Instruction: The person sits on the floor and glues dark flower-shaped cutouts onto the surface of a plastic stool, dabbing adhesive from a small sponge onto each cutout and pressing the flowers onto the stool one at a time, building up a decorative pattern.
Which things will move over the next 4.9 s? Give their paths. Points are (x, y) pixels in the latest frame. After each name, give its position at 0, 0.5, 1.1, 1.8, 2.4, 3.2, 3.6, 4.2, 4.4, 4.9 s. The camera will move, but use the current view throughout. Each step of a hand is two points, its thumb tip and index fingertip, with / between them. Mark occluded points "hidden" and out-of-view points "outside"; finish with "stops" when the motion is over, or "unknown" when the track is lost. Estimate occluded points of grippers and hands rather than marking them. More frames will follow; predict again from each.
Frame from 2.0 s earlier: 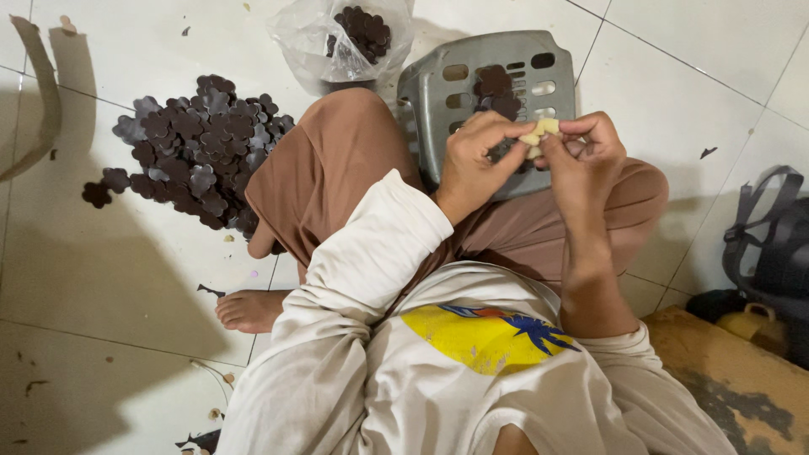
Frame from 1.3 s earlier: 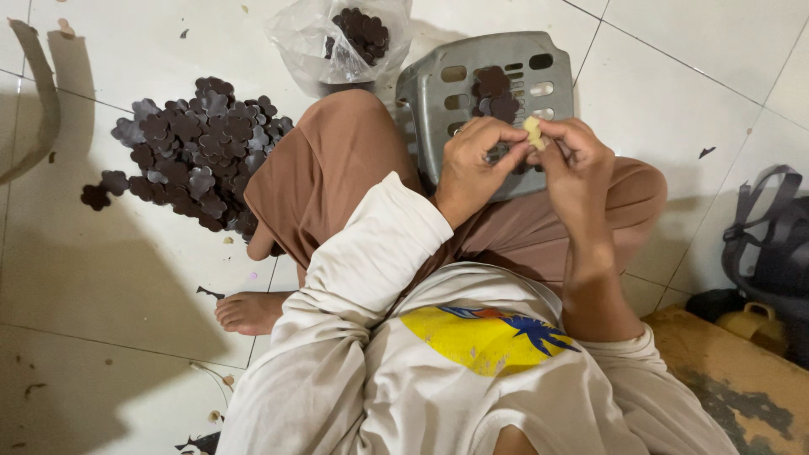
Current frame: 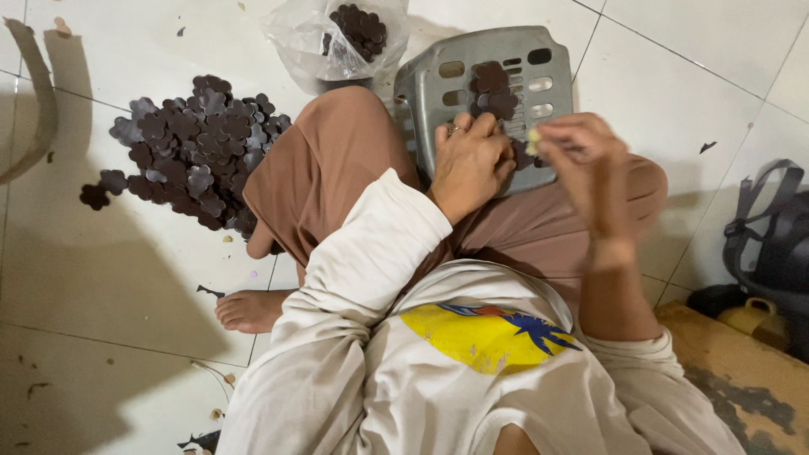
dark brown flower cutout: (521, 154) (521, 153) (517, 154) (518, 152) (516, 150) (315, 47) hidden hidden hidden hidden
white flower cutout: hidden hidden hidden hidden hidden (453, 133) (453, 133) (445, 101) (441, 88) (439, 67)
left hand: (508, 163)/(506, 154) (502, 164)/(499, 159) (502, 164)/(500, 156) (501, 164)/(500, 154) (507, 167)/(515, 144) (295, 51)/(297, 49) (324, 58)/(298, 22) (453, 130)/(453, 120) (457, 93)/(449, 85) (429, 66)/(444, 40)
right hand: (536, 142)/(535, 136) (540, 142)/(537, 135) (523, 143)/(521, 139) (541, 159)/(541, 149) (540, 155)/(538, 143) stops

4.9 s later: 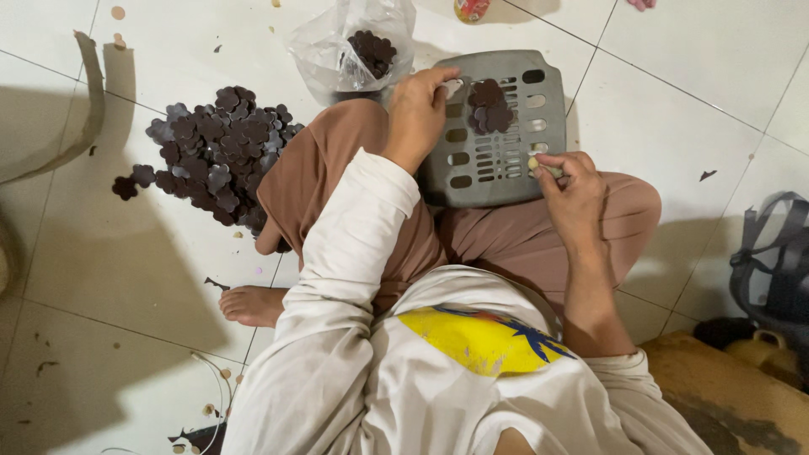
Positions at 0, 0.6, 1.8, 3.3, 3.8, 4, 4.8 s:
yellow sponge: (533, 163) (532, 163) (507, 152) (512, 155) (525, 166) (533, 169) (555, 181)
dark brown flower cutout: hidden hidden (504, 157) (505, 167) (509, 161) (511, 158) (521, 169)
left hand: (441, 87)/(455, 64) (496, 133)/(503, 116) (499, 195)/(503, 170) (500, 199)/(511, 177) (498, 202)/(508, 176) (496, 201)/(512, 169) (510, 171)/(510, 165)
right hand: (539, 170)/(540, 156) (538, 168)/(540, 156) (518, 157)/(515, 149) (522, 152)/(523, 145) (521, 166)/(522, 158) (532, 167)/(536, 162) (562, 176)/(560, 164)

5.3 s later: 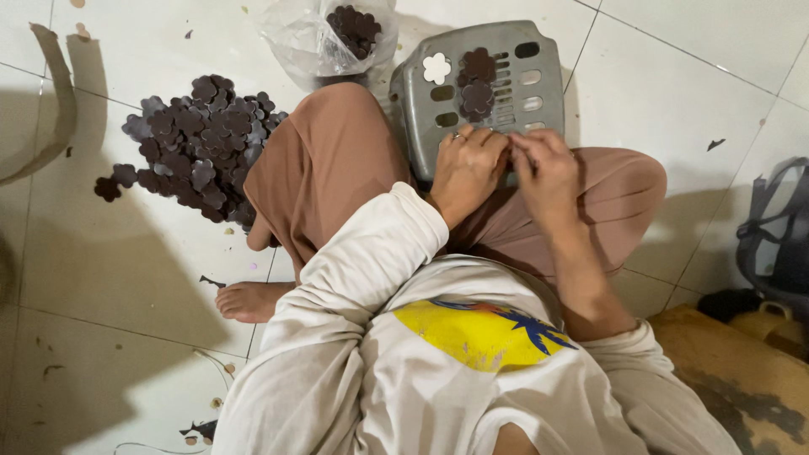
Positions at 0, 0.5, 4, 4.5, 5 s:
yellow sponge: (544, 155) (536, 150) hidden hidden outside
dark brown flower cutout: (515, 152) (514, 157) (528, 164) stops
left hand: (501, 153)/(501, 148) (502, 153)/(501, 150) (519, 163)/(515, 161) stops
right hand: (522, 150)/(521, 133) (539, 160)/(538, 150) unknown

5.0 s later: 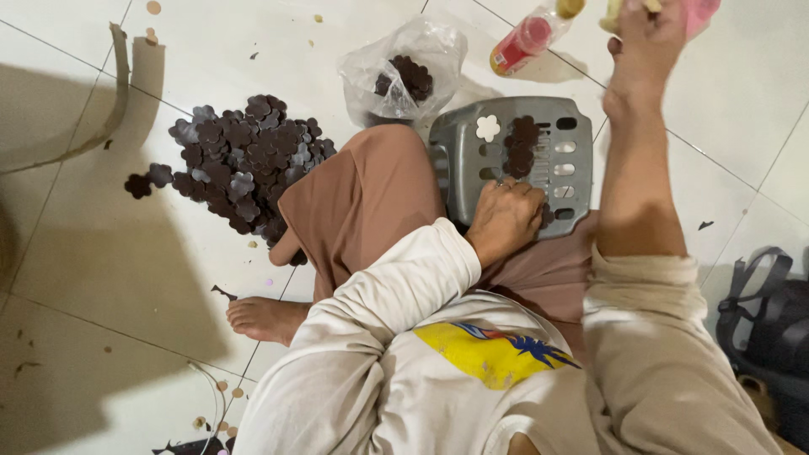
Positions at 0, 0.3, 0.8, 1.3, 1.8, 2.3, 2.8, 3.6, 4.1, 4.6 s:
yellow sponge: (616, 15) (586, 151) (550, 219) (556, 215) (569, 215) (590, 208) (537, 223) (540, 228) (563, 203) (560, 192)
dark brown flower cutout: (546, 215) (543, 215) (538, 214) (538, 215) (537, 214) (535, 207) (534, 205) (528, 197) (296, 138) hidden
left hand: (536, 211)/(534, 208) (531, 218)/(536, 206) (526, 213)/(527, 209) (522, 207)/(520, 208) (523, 214)/(533, 201) (526, 206)/(525, 201) (524, 203)/(519, 202) (511, 190)/(509, 188) (313, 130)/(308, 111) (502, 152)/(498, 140)
right hand: outside (597, 145)/(594, 137) (554, 228)/(552, 215) (562, 219)/(556, 211) (572, 216)/(572, 208) (598, 212)/(598, 201) (538, 229)/(542, 219) (546, 228)/(546, 222) (572, 202)/(569, 189) (553, 193)/(557, 185)

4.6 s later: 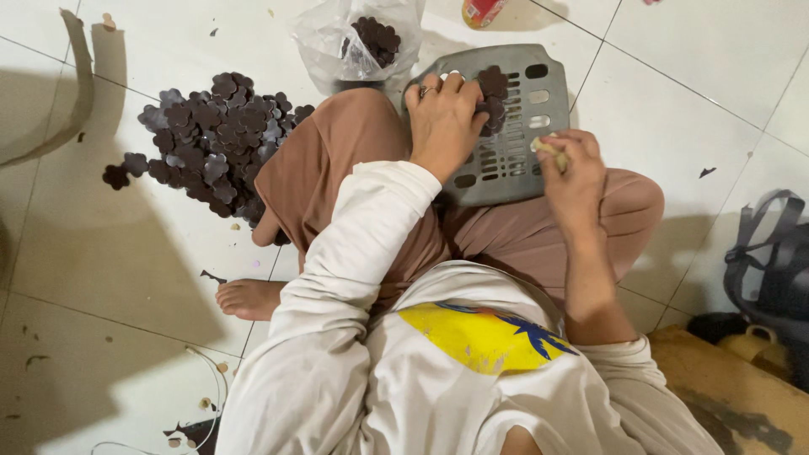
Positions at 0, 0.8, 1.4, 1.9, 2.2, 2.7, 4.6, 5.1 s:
yellow sponge: (547, 150) (556, 135) (538, 173) (529, 183) (546, 121) (538, 154) (580, 139) (580, 139)
dark brown flower cutout: (490, 115) (521, 163) (519, 160) (524, 159) (531, 122) (538, 130) stops
left hand: (482, 113)/(476, 100) (507, 154)/(506, 150) (507, 154)/(505, 150) (514, 151)/(510, 148) (525, 120)/(522, 121) (523, 126)/(523, 121) unknown
right hand: (540, 153)/(544, 143) (553, 145)/(554, 141) (539, 173)/(538, 168) (537, 176)/(540, 171) (557, 128)/(557, 118) (548, 154)/(547, 145) (399, 389)/(390, 372) (357, 339)/(339, 326)

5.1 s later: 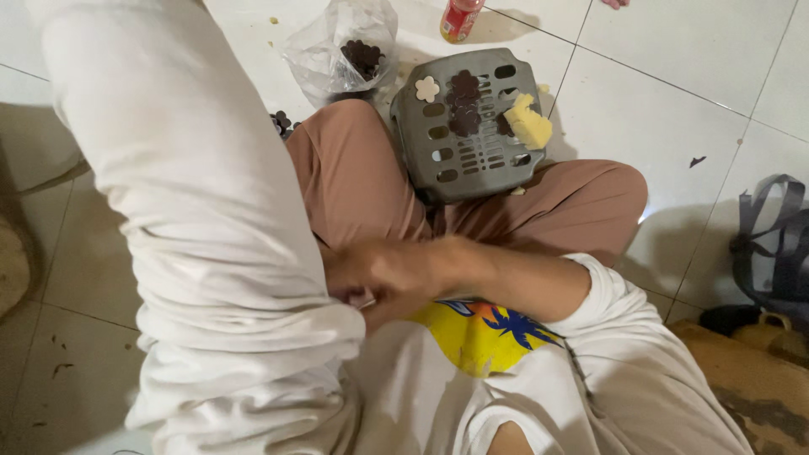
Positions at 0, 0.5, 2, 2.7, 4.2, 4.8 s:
yellow sponge: (528, 123) (522, 117) (505, 111) (533, 119) (513, 119) (517, 104)
right hand: (344, 319)/(327, 307) (524, 124)/(518, 102) (512, 145)/(507, 134) (541, 125)/(548, 116) (537, 125)/(531, 117) (533, 121)/(537, 112)

